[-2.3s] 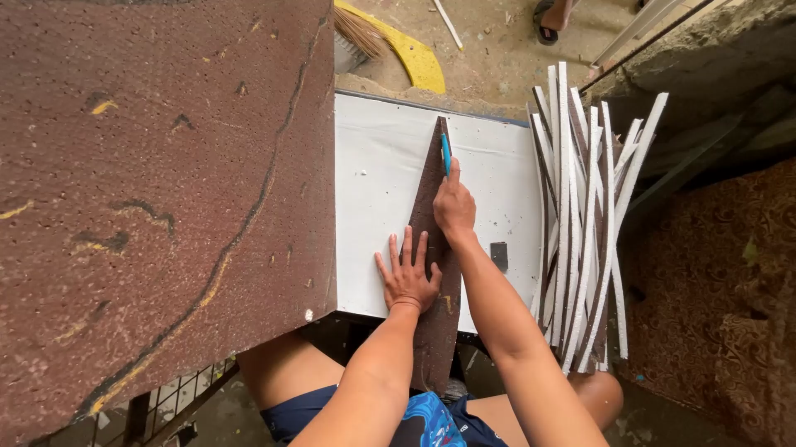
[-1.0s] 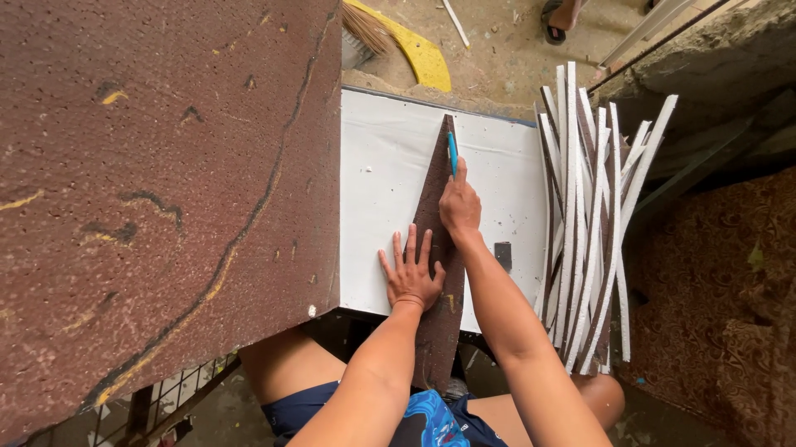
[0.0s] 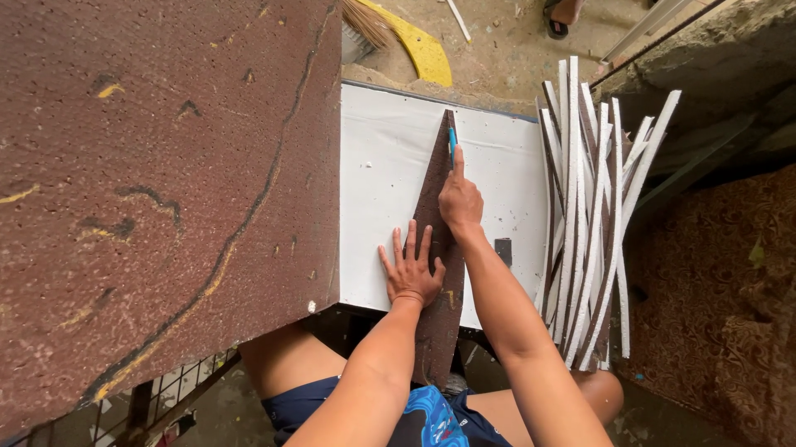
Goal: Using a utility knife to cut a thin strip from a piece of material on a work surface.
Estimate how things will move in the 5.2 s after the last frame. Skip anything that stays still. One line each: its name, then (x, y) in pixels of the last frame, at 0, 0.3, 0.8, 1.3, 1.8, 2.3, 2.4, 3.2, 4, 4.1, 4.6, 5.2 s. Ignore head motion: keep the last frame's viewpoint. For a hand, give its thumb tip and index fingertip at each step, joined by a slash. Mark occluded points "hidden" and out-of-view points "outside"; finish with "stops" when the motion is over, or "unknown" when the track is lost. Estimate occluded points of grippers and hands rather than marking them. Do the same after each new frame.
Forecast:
blue utility knife: (453, 142) (453, 141) (452, 139) (452, 140) (452, 142) (453, 145) (453, 146) (454, 152) (454, 156) (455, 157) (457, 163) (457, 168)
right hand: (452, 175)/(457, 146) (452, 176)/(457, 145) (452, 173)/(458, 144) (451, 175)/(458, 145) (453, 178)/(459, 147) (453, 181)/(461, 150) (453, 182)/(461, 151) (455, 188)/(462, 157) (455, 192)/(462, 162) (454, 192)/(462, 162) (456, 199)/(464, 169) (457, 203)/(465, 174)

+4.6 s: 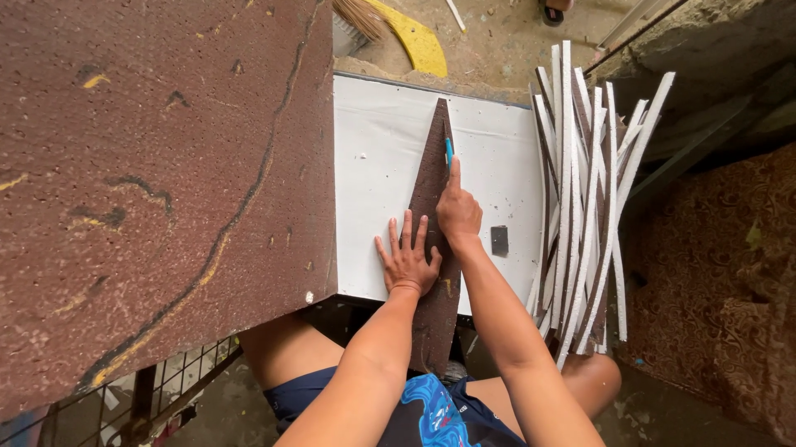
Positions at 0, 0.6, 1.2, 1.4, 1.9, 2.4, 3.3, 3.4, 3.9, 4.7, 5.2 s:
blue utility knife: (449, 151) (450, 157) (450, 161) (451, 162) (452, 166) (453, 170) (455, 179) (454, 180) (455, 184) (456, 192) (456, 197)
right hand: (449, 187)/(456, 157) (450, 192)/(457, 162) (451, 196)/(458, 166) (451, 196)/(458, 166) (452, 202)/(459, 172) (452, 206)/(459, 175) (453, 214)/(460, 183) (453, 216)/(460, 185) (452, 219)/(460, 188) (452, 227)/(462, 196) (452, 233)/(461, 203)

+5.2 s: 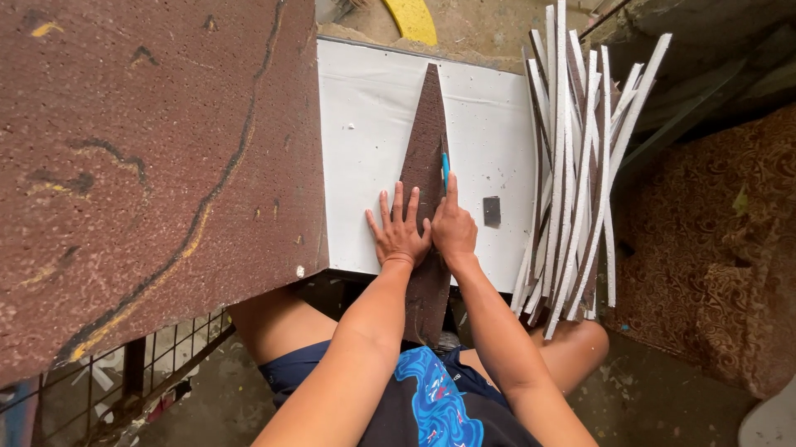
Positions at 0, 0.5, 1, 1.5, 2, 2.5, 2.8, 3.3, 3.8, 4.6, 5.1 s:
blue utility knife: (445, 166) (446, 173) (451, 176) (452, 139) (454, 140) (451, 138) (454, 138) (455, 141) (455, 142) (455, 150) (456, 154)
tapered brown foam piece: (427, 200) (427, 201) (428, 205) (428, 173) (428, 175) (428, 173) stops
left hand: (425, 224)/(417, 189) (426, 224)/(416, 189) (428, 224)/(416, 192) (424, 190)/(414, 157) (426, 221)/(412, 179) (419, 237)/(414, 175) (416, 220)/(413, 175) (419, 239)/(416, 177) stops
right hand: (441, 203)/(450, 172) (441, 207)/(452, 177) (447, 206)/(455, 179) (452, 169)/(457, 142) (454, 171)/(460, 143) (452, 173)/(459, 144) (453, 175)/(462, 145) (455, 177)/(462, 147) (454, 178)/(463, 148) (454, 185)/(463, 156) (455, 191)/(463, 161)

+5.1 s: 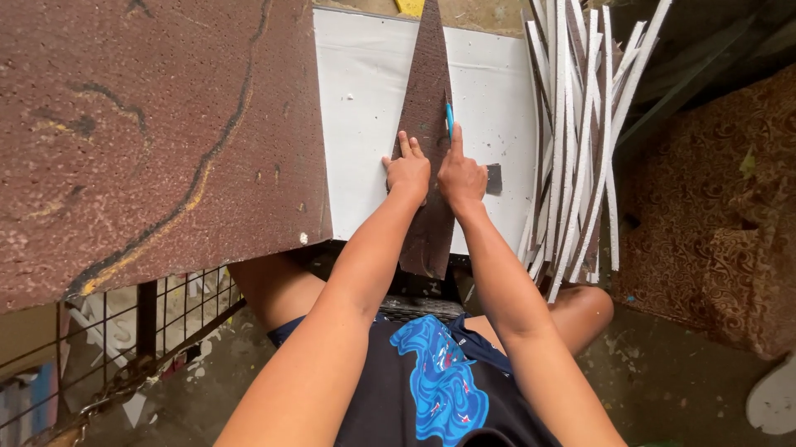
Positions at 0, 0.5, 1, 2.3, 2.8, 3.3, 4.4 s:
blue utility knife: (449, 118) (450, 122) (450, 129) (452, 141) (451, 145) (453, 149) (453, 163)
right hand: (450, 155)/(457, 125) (450, 159)/(458, 129) (449, 165)/(458, 135) (450, 178)/(459, 147) (450, 181)/(459, 150) (449, 185)/(459, 154) (451, 198)/(461, 169)

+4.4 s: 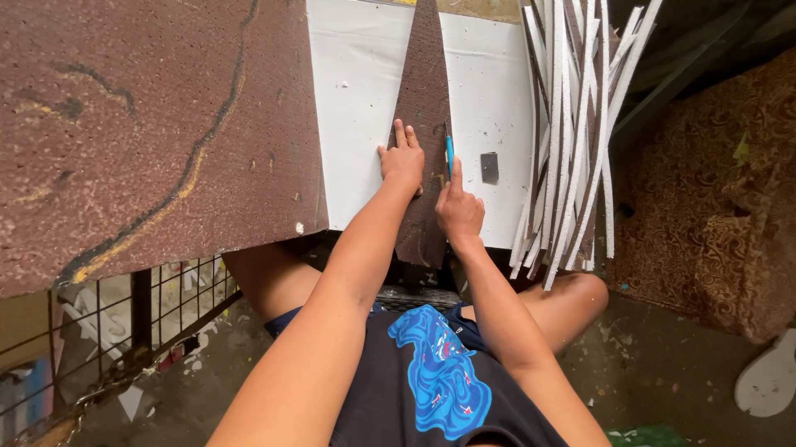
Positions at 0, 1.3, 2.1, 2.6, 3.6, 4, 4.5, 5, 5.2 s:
blue utility knife: (449, 151) (451, 132) (449, 125) (449, 127) (450, 134) (451, 138) (452, 142) (453, 146) (453, 149)
tapered brown foam piece: (423, 123) (420, 100) stops
right hand: (447, 187)/(457, 157) (449, 168)/(458, 136) (450, 164)/(456, 129) (449, 166)/(456, 130) (451, 174)/(457, 139) (451, 176)/(458, 142) (452, 181)/(458, 147) (454, 184)/(459, 151) (454, 187)/(461, 153)

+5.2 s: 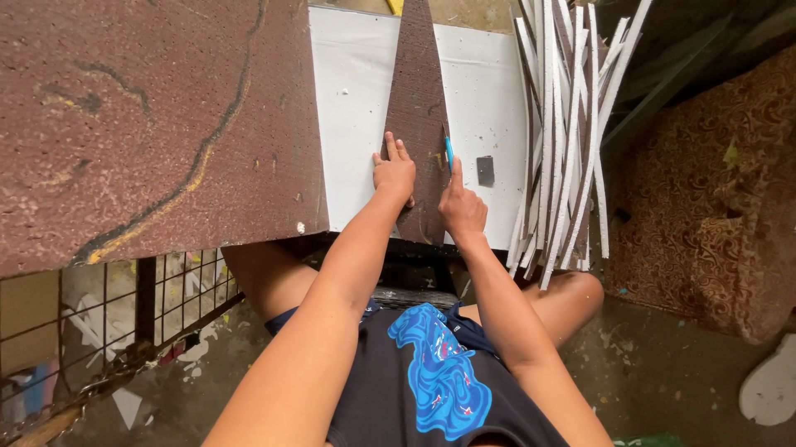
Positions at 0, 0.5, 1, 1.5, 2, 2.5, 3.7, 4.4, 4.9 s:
blue utility knife: (449, 153) (449, 155) (449, 157) (448, 158) (448, 162) (449, 167) (448, 176) (450, 187) (449, 190)
left hand: (409, 206)/(398, 144) (406, 204)/(398, 145) (408, 205)/(398, 145) (410, 207)/(398, 146) (412, 207)/(399, 145) (412, 207)/(399, 146) (411, 207)/(399, 145) (411, 208)/(398, 144) (412, 215)/(397, 175)
right hand: (450, 190)/(456, 157) (449, 193)/(456, 160) (449, 194)/(456, 163) (448, 194)/(455, 163) (447, 198)/(457, 167) (447, 202)/(456, 172) (446, 211)/(456, 182) (444, 220)/(456, 190) (442, 223)/(454, 191)

